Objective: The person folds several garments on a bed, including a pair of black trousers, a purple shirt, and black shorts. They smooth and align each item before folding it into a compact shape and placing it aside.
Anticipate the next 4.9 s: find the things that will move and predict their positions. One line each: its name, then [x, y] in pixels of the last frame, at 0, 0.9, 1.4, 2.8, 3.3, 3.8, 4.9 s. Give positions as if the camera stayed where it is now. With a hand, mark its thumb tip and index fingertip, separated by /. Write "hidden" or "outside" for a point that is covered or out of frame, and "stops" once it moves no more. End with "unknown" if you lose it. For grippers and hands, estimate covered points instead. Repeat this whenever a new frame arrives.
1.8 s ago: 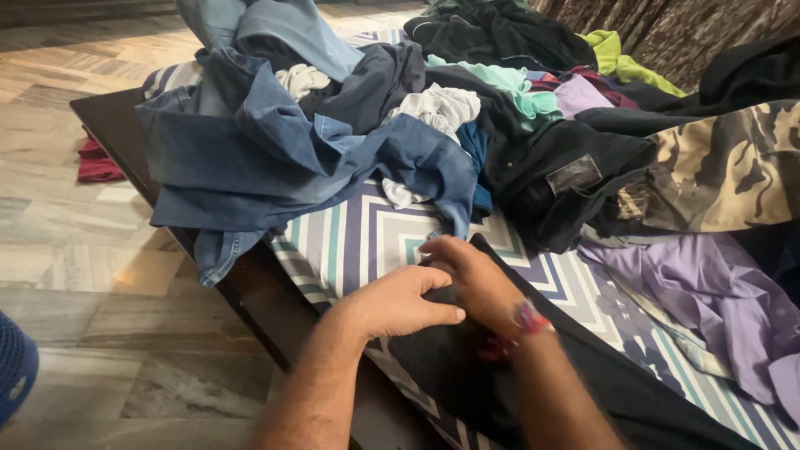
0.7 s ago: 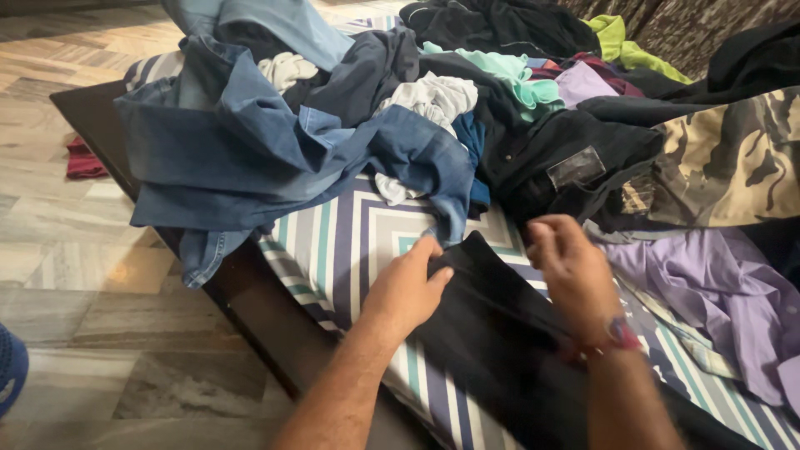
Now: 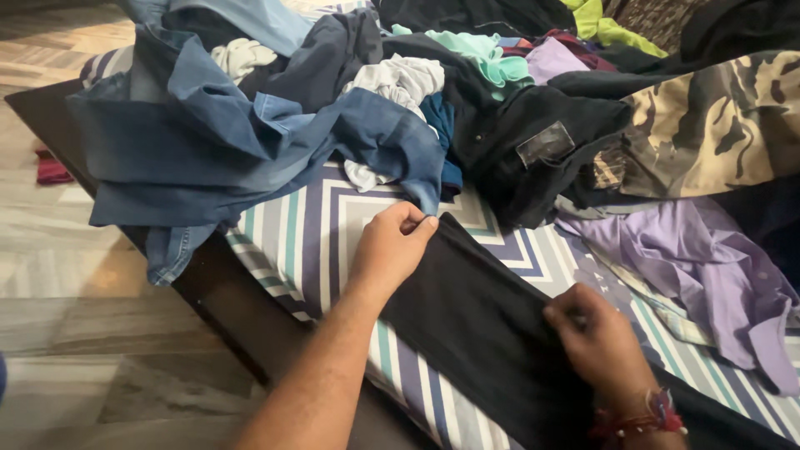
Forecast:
black trousers: [519, 344] [639, 393] [615, 404] outside outside outside outside
left hand: [434, 219]/[421, 229] [525, 293]/[535, 276] [534, 348]/[533, 300] [598, 411]/[614, 373] [590, 411]/[607, 369] [586, 415]/[604, 359] [582, 413]/[605, 356]
right hand: [547, 311]/[555, 311] [542, 310]/[552, 291] [684, 403]/[683, 383] outside outside outside outside

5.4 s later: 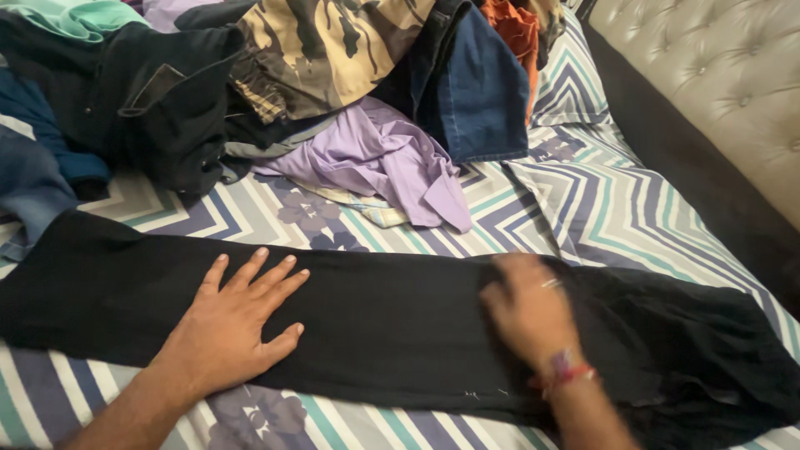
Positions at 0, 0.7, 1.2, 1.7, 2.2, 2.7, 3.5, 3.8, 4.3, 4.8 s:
black trousers: [412, 328] [412, 328] [332, 282] [400, 300] [569, 341] [618, 375] [441, 356] [398, 352] [402, 355] [421, 351]
left hand: [297, 331]/[306, 269] [216, 275]/[214, 255] [111, 271]/[34, 263] [296, 310]/[319, 284] outside/[470, 418] [444, 349]/[405, 314] [280, 302]/[282, 290] [261, 323]/[189, 283] outside/[341, 444] [259, 353]/[198, 334]
right hand: [496, 297]/[506, 270] [446, 272]/[453, 242] [255, 274]/[254, 256] [318, 281]/[292, 288] [540, 339]/[509, 348] outside [473, 361]/[479, 353] [369, 302]/[381, 284] [369, 296]/[384, 289] [379, 333]/[402, 295]

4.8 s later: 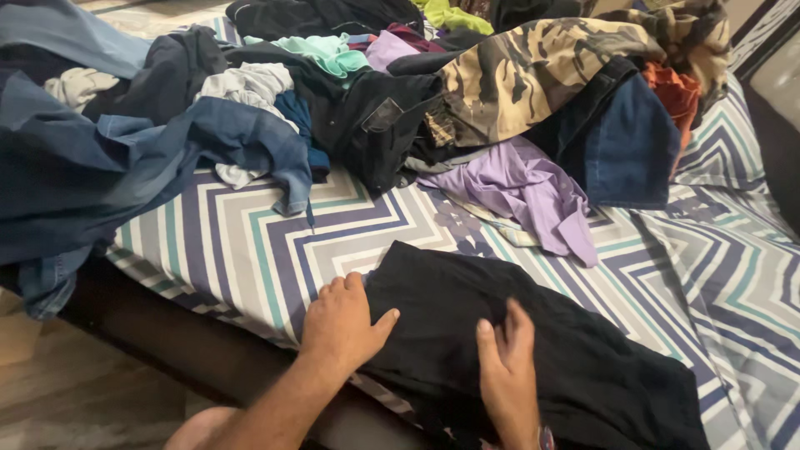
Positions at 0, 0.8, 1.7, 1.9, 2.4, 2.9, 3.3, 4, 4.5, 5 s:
black trousers: [525, 350] [608, 402] [594, 409] [650, 423] outside outside outside hidden hidden hidden
left hand: [396, 314]/[357, 287] [636, 378]/[638, 361] [576, 380]/[579, 389] [619, 397]/[622, 389] outside unknown
right hand: [490, 326]/[512, 303] [670, 404]/[632, 364] [635, 423]/[625, 419] [706, 448]/[702, 413] outside unknown

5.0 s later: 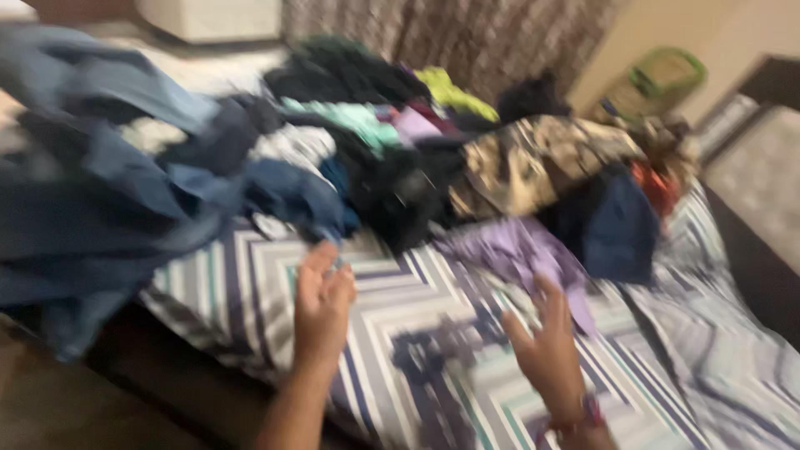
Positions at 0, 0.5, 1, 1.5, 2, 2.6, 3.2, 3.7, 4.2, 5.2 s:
light purple shirt: [522, 256] [522, 256] [522, 256] [531, 265] [503, 301] [509, 346] [529, 290] [549, 316] [591, 325] outside
black shorts with grey waistband: hidden [443, 217] [443, 217] [443, 217] [443, 217] [443, 217] [435, 281] [455, 246] [457, 258] [457, 258]
left hand: [346, 276]/[332, 252] [323, 258]/[305, 236] [366, 268]/[351, 235] [406, 300]/[403, 277] [415, 314]/[416, 294] [440, 364]/[429, 296] [410, 332]/[443, 305] [431, 240]/[435, 229] [445, 334]/[438, 297] outside
right hand: [509, 322]/[539, 287] [446, 325]/[476, 282] [482, 298]/[518, 280] [489, 287]/[500, 270] [466, 367]/[462, 350] [571, 425]/[598, 399] [569, 348]/[584, 312] [560, 365]/[587, 344] [612, 325]/[610, 322] outside

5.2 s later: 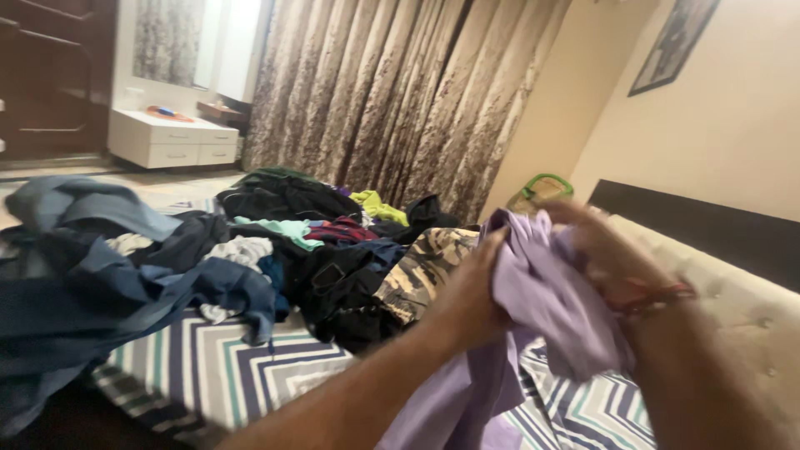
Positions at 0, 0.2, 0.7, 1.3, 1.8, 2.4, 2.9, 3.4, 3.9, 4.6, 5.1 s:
light purple shirt: [519, 325] [497, 307] [456, 350] [502, 395] [476, 388] [418, 357] [523, 364] [575, 425] [578, 394] [415, 381] [430, 439]
left hand: [533, 322]/[501, 232] [478, 240]/[478, 243] [441, 247]/[450, 253] [465, 338]/[441, 270] [477, 361]/[481, 356] [399, 302]/[408, 299] [432, 288]/[423, 302] [486, 354]/[477, 336] [511, 373]/[509, 372] [317, 419]/[296, 413] [277, 399]/[270, 385]
right hand: [543, 205]/[528, 225] [633, 181]/[551, 196] [535, 305]/[542, 284] [571, 298]/[556, 275] [514, 328]/[547, 304] [466, 350]/[457, 347] [617, 283]/[629, 301] [724, 367]/[727, 360] [645, 311]/[637, 293] outside/[395, 429] outside

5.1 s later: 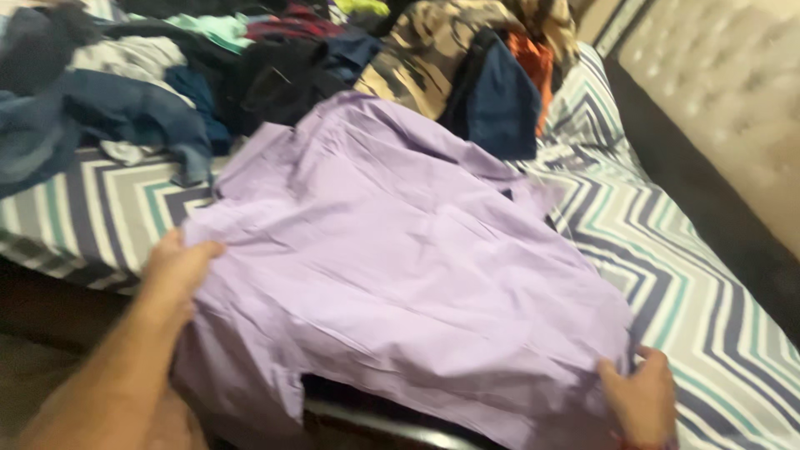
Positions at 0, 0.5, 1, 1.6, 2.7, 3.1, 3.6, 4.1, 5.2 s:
light purple shirt: [400, 275] [412, 282] [423, 289] [430, 293] [419, 247] [409, 248] [398, 244] [410, 253] [409, 239]
left hand: [224, 247]/[217, 233] [243, 284]/[232, 276] [262, 351]/[250, 345] [259, 366]/[270, 369] [240, 207]/[266, 207] [292, 205]/[308, 207] [294, 203]/[321, 205] [284, 207]/[306, 206] [289, 232]/[263, 272]
right hand: [599, 358]/[640, 352] [572, 358]/[637, 378] [594, 407]/[617, 414] [649, 404]/[624, 394] [671, 370]/[664, 368] [617, 317]/[624, 319] [326, 336]/[346, 335] [384, 311]/[380, 317] [549, 282]/[567, 272]

